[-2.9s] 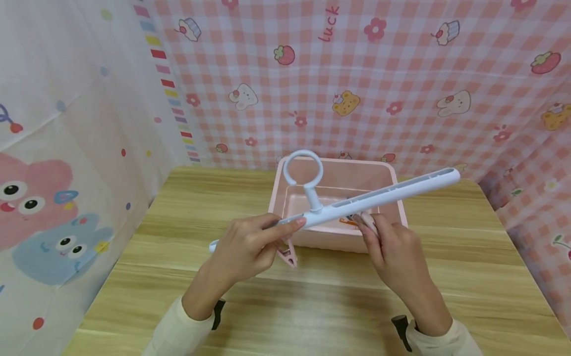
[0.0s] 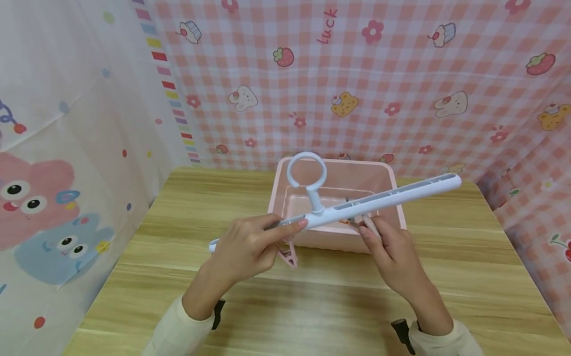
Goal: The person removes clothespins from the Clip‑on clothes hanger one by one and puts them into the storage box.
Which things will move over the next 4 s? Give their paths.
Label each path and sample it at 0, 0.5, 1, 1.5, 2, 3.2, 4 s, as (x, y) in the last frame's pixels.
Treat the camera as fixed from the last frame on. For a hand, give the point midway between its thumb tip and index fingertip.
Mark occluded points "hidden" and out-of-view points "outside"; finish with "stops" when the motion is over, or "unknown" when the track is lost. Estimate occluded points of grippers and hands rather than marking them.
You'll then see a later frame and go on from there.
light blue clip hanger: (335, 215) (339, 214) (333, 211) (326, 207) (310, 206) (321, 225) (357, 207)
pale pink clothespin: (370, 227) (371, 227) (376, 216) (387, 209) (379, 201) hidden hidden
left hand: (289, 226) (289, 227) (287, 225) (284, 222) (271, 221) (287, 228) (249, 220)
right hand: (356, 227) (353, 229) (369, 216) (373, 204) (368, 201) (327, 228) (367, 216)

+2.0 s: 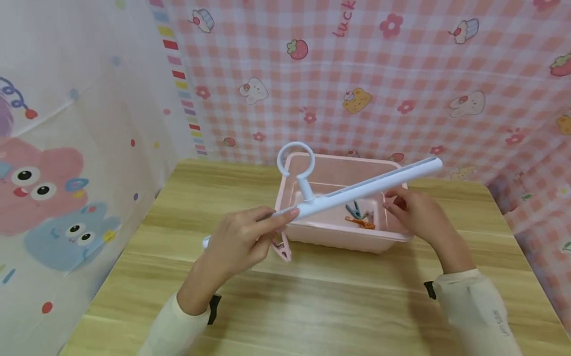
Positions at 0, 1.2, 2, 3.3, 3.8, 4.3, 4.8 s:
light blue clip hanger: (321, 204) (333, 224) (371, 207) (376, 211) stops
left hand: (282, 217) (298, 226) (259, 216) (257, 223) (265, 227) (259, 226) (264, 229)
right hand: (378, 201) (339, 226) (380, 216) (385, 219) stops

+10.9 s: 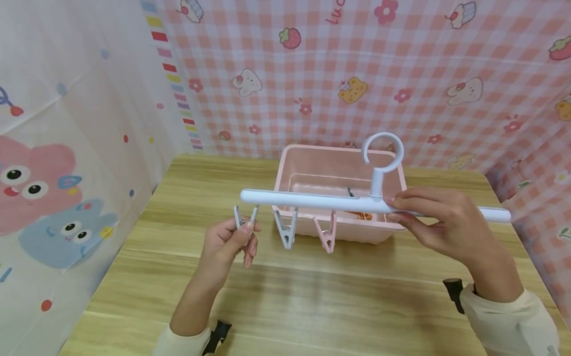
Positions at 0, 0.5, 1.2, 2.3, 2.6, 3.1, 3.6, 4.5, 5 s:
light blue clothespin: (287, 229) (287, 229) (286, 228) (287, 229) (285, 230) (287, 225) (290, 226) (289, 227) (299, 223)
left hand: (258, 228) (257, 226) (260, 227) (257, 225) (260, 227) (259, 224) (260, 224) (253, 219) (255, 216)

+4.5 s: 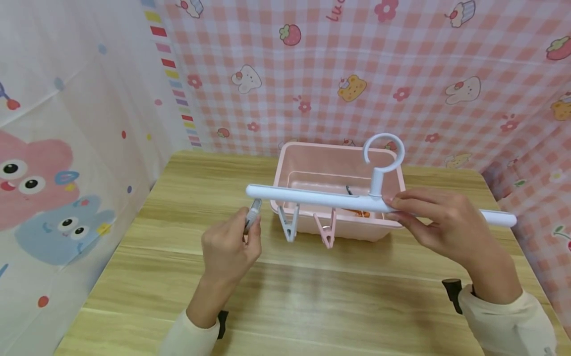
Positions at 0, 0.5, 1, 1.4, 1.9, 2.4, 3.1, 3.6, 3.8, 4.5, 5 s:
light blue clip hanger: (376, 204) (384, 199) (397, 194) (402, 196) (402, 195) (385, 197) (383, 200) stops
gray-blue clothespin: (251, 217) (248, 211) (292, 194) hidden hidden hidden hidden hidden hidden hidden hidden
light blue clothespin: (289, 223) (299, 219) (311, 209) (313, 211) (313, 210) (304, 214) (293, 211) stops
left hand: (253, 216) (254, 212) (294, 195) (312, 184) (310, 206) (312, 209) (298, 216) (307, 216) (304, 217) (296, 215) (306, 219)
right hand: (385, 211) (395, 207) (407, 200) (411, 204) (409, 202) (394, 203) stops

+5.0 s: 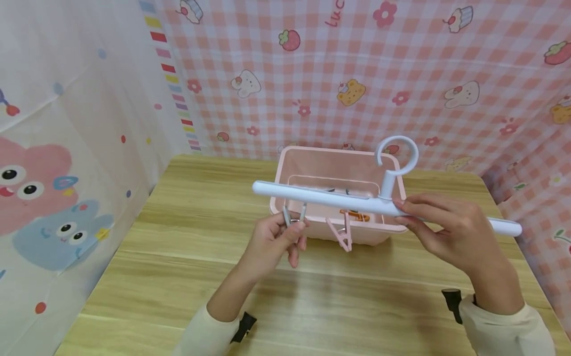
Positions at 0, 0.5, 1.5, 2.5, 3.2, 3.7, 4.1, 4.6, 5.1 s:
light blue clip hanger: (384, 207) (385, 208) (385, 208) (386, 208) (387, 209) (399, 198) (402, 199) (405, 205) (404, 203)
light blue clothespin: (294, 220) (292, 218) (292, 220) (290, 218) (289, 218) (290, 213) (297, 200) hidden hidden
left hand: (306, 223) (302, 225) (301, 226) (299, 227) (293, 225) (291, 215) (297, 204) (314, 190) (329, 198)
right hand: (394, 212) (392, 213) (397, 215) (396, 215) (395, 214) (407, 205) (411, 206) (414, 212) (412, 210)

